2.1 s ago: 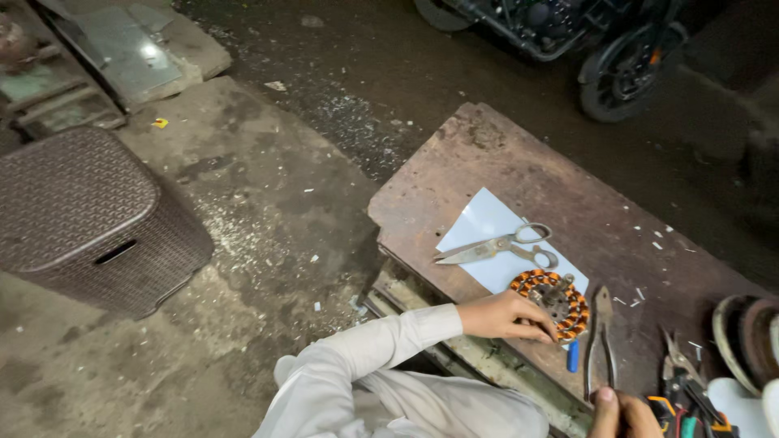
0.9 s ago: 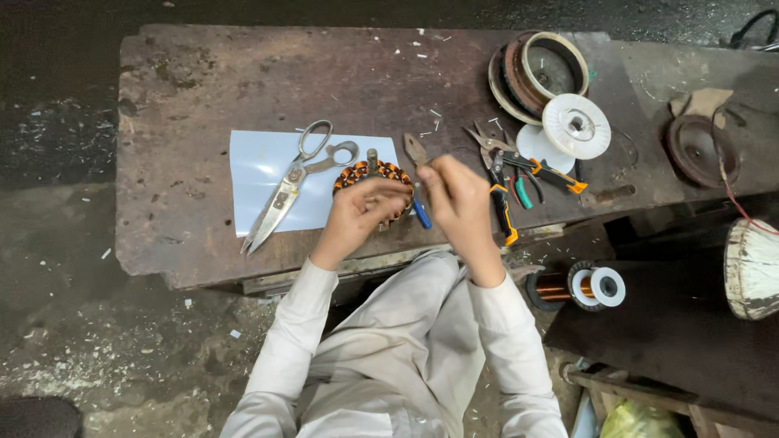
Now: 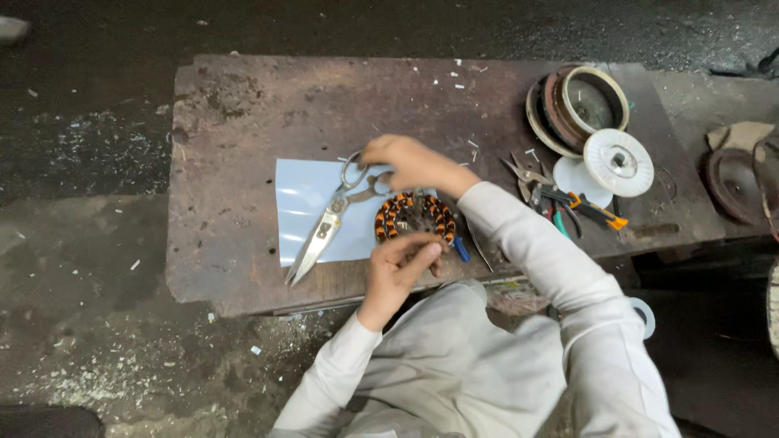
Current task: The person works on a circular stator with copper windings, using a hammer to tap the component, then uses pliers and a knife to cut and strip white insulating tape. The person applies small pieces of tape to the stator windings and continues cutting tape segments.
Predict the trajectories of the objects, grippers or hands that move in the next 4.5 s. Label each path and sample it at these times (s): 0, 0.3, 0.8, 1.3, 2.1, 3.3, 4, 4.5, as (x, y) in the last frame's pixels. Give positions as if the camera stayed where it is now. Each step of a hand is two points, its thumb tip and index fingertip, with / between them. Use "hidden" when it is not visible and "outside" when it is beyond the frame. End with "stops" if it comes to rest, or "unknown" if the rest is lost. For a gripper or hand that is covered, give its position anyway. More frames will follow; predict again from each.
large steel scissors: (335, 209) (337, 209) (350, 161) (543, 245) (542, 228) (490, 207) stops
left hand: (434, 248)/(441, 242) (427, 237)/(434, 230) (436, 228)/(442, 222) (444, 203)/(447, 197) (445, 205)/(448, 197) (381, 312)/(382, 309) (410, 258)/(414, 254) (428, 273)/(424, 269)
right hand: (384, 183)/(361, 165) (381, 187)/(359, 179) (381, 143)/(375, 128) (557, 299)/(583, 263) (552, 280)/(568, 271) (496, 259)/(514, 257) (440, 261)/(450, 244) (443, 261)/(448, 245)

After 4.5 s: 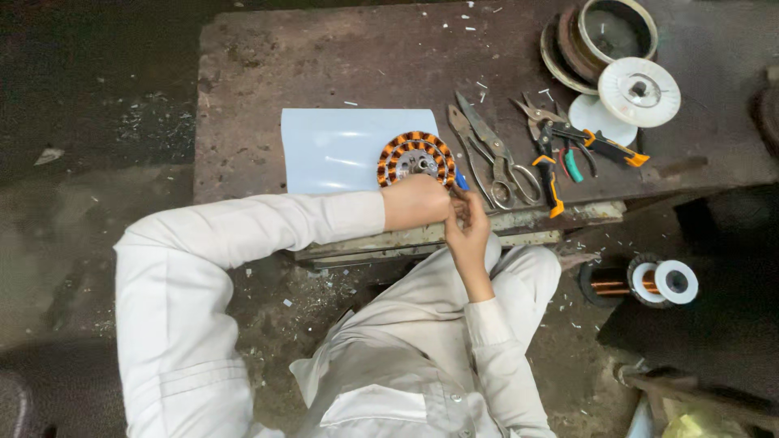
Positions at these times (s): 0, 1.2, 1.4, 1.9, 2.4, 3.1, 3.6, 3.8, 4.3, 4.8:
blue-handled screwdriver: (461, 181) (491, 242) (481, 243) (467, 218) (427, 224) (419, 252) (468, 299) (477, 298) (466, 202) (467, 196)
small white insulation piece: hidden hidden hidden hidden hidden hidden hidden hidden (435, 188) (444, 241)
left hand: (433, 213)/(429, 211) (430, 174)/(430, 160) (429, 174)/(431, 161) (429, 175)/(430, 160) (430, 175)/(432, 159) (428, 175)/(429, 158) (425, 200)/(427, 192) (420, 198)/(424, 191) (432, 191)/(428, 182) (431, 249)/(437, 234)
right hand: (446, 201)/(452, 185) (497, 247)/(499, 242) (488, 253)/(490, 248) (474, 234)/(474, 224) (422, 251)/(417, 216) (410, 269)/(409, 242) (460, 290)/(466, 278) (469, 289)/(473, 278) (471, 213)/(468, 184) (444, 272)/(446, 251)

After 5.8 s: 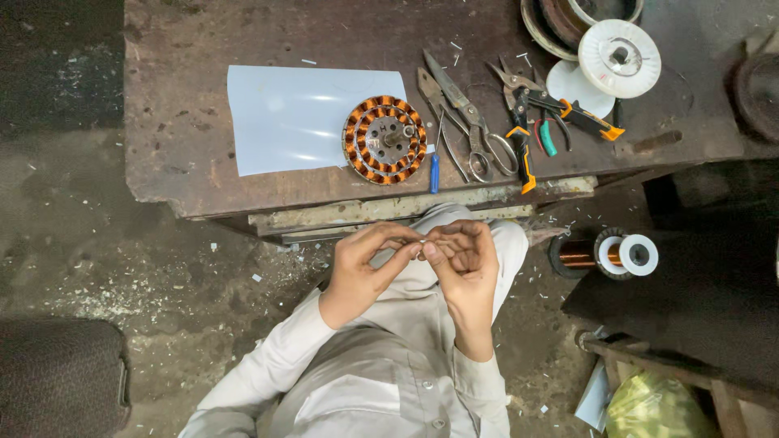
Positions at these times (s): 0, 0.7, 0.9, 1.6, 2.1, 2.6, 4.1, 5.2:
blue-handled screwdriver: (435, 170) (435, 170) (435, 170) (435, 170) (435, 160) (460, 225) (448, 177) (429, 210)
small white insulation piece: (422, 243) (418, 228) (431, 210) (458, 176) hidden hidden hidden hidden
left hand: (413, 250)/(414, 233) (405, 231)/(394, 219) (397, 193)/(399, 178) (333, 180)/(332, 169) (380, 123)/(368, 92) (378, 131)/(372, 99) stops
right hand: (429, 247)/(449, 234) (424, 234)/(449, 227) (433, 218)/(462, 215) (458, 181)/(484, 184) (431, 172)/(447, 171) (458, 223)/(465, 220) (439, 178)/(449, 182) (420, 203)/(427, 204)

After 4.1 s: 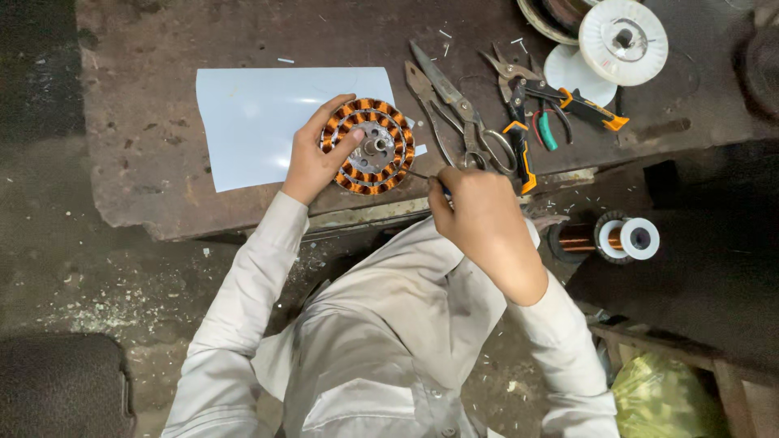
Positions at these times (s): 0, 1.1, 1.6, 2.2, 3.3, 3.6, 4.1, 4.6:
blue-handled screwdriver: (442, 186) (423, 223) (438, 208) (373, 216) (452, 134) (449, 143) stops
small white insulation piece: hidden hidden hidden hidden hidden (351, 208) (369, 258) (374, 288)
left hand: (362, 133)/(352, 99) (361, 134)/(352, 96) (364, 134)/(354, 97) (360, 134)/(351, 98) (367, 177)/(364, 166) (343, 212)/(343, 197) (353, 270)/(355, 257) (360, 304)/(364, 276)
right hand: (433, 186)/(444, 190) (413, 215)/(421, 215) (424, 198)/(435, 202) (378, 227)/(373, 228) (451, 144)/(463, 127) (412, 234)/(419, 227) (375, 265)/(379, 249) (383, 297)/(389, 281)

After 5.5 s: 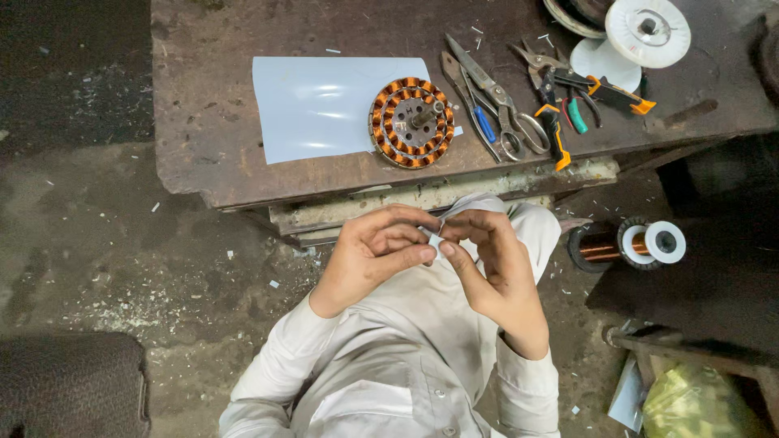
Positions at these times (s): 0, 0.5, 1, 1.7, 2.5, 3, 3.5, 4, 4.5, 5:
round stator with copper windings: (411, 123) (411, 123) (411, 123) (411, 123) (411, 123) (411, 123) (412, 121) (376, 122) (374, 131) (374, 131)
small white insulation piece: (435, 241) (431, 236) (440, 245) (480, 247) (465, 243) (464, 181) hidden hidden hidden hidden
left hand: (425, 252)/(432, 223) (420, 241)/(429, 220) (429, 253)/(433, 235) (464, 262)/(465, 242) (460, 248)/(462, 235) (458, 177)/(454, 170) (415, 123)/(419, 105) (372, 117)/(373, 104) (389, 194)/(395, 186) (471, 183)/(466, 183)
right hand: (443, 250)/(455, 219) (431, 253)/(444, 230) (447, 252)/(451, 241) (485, 255)/(485, 244) (472, 251)/(477, 246) (469, 194)/(471, 188) (475, 113)/(485, 97) (516, 234)/(517, 230) (512, 242)/(506, 233) (533, 249)/(525, 239)

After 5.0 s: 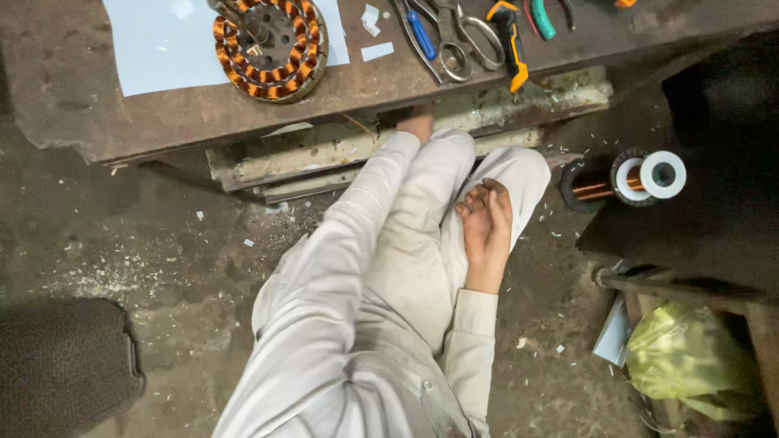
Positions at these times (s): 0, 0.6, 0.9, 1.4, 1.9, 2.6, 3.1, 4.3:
large steel scissors: (448, 12) (448, 12) (448, 12) (448, 12) (448, 12) (448, 12) (448, 12) outside
small white insulation piece: hidden hidden (368, 153) (362, 193) (346, 148) hidden hidden hidden
left hand: (433, 118)/(430, 119) (442, 101)/(434, 97) (379, 148)/(369, 141) (364, 193)/(360, 184) (280, 138)/(272, 136) (264, 121)/(247, 134) (270, 176)/(281, 147) (210, 171)/(207, 160)
right hand: (494, 190)/(486, 180) (489, 183)/(482, 173) (462, 179)/(459, 171) (363, 182)/(361, 175) (343, 141)/(347, 127) (357, 122)/(357, 114) (370, 131)/(372, 141) (494, 47)/(508, 34)

